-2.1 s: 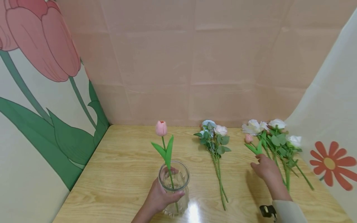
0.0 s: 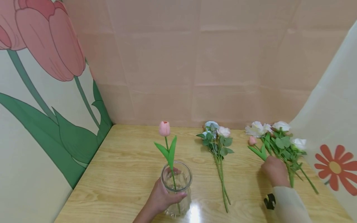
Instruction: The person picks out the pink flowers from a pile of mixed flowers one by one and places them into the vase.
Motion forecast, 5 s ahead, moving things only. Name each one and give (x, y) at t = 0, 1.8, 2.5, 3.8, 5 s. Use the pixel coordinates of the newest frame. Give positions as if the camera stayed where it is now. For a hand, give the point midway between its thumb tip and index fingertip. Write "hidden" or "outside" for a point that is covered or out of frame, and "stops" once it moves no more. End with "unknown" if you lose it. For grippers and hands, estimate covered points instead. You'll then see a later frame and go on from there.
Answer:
pink tulip: (264, 157) (257, 149) (257, 144) (247, 145) (242, 144)
right hand: (277, 167) (272, 160) (267, 151) (256, 151) (249, 149)

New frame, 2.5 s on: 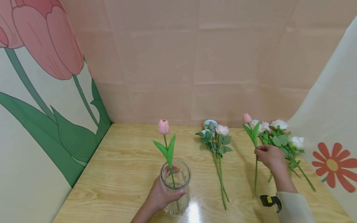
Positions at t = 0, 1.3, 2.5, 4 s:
pink tulip: (255, 142) (246, 143) (240, 142) (231, 139)
right hand: (266, 149) (254, 149) (248, 147) (238, 144)

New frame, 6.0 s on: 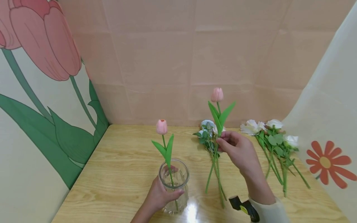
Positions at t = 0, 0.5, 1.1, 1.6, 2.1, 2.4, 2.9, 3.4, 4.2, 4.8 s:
pink tulip: (220, 131) (219, 127) (220, 122) (217, 119) (213, 118) (211, 118) (205, 122) (197, 129) (190, 138) (185, 145)
right hand: (226, 139) (224, 135) (224, 129) (221, 126) (218, 125) (216, 126) (210, 130) (203, 137) (197, 146) (194, 153)

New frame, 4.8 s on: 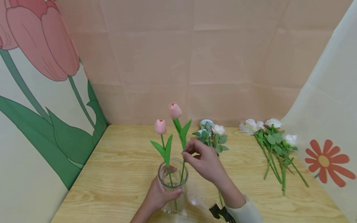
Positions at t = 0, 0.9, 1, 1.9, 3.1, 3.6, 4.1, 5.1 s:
pink tulip: (184, 145) (181, 151) (181, 151) (182, 154) (176, 163) stops
right hand: (192, 153) (190, 159) (190, 159) (191, 162) (195, 163) (203, 160) (212, 159) (229, 158)

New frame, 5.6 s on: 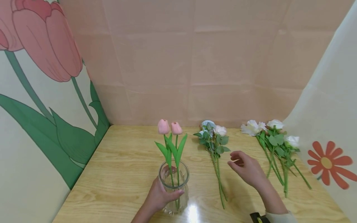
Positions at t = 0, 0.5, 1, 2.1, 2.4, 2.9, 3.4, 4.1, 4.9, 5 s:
right hand: (237, 158) (246, 159) (251, 159) (268, 160) (270, 162) (275, 163) (278, 164) (280, 172) (282, 173) (283, 172)

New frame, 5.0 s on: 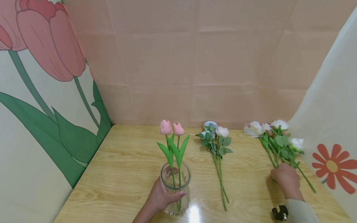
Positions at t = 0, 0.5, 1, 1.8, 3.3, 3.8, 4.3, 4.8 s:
white rose: (279, 144) (281, 143) (280, 139) (266, 137) (237, 137) (233, 137) (224, 138) (217, 138)
right hand: (287, 175) (287, 175) (285, 172) (276, 165) (252, 168) (247, 168) (240, 169) (233, 168)

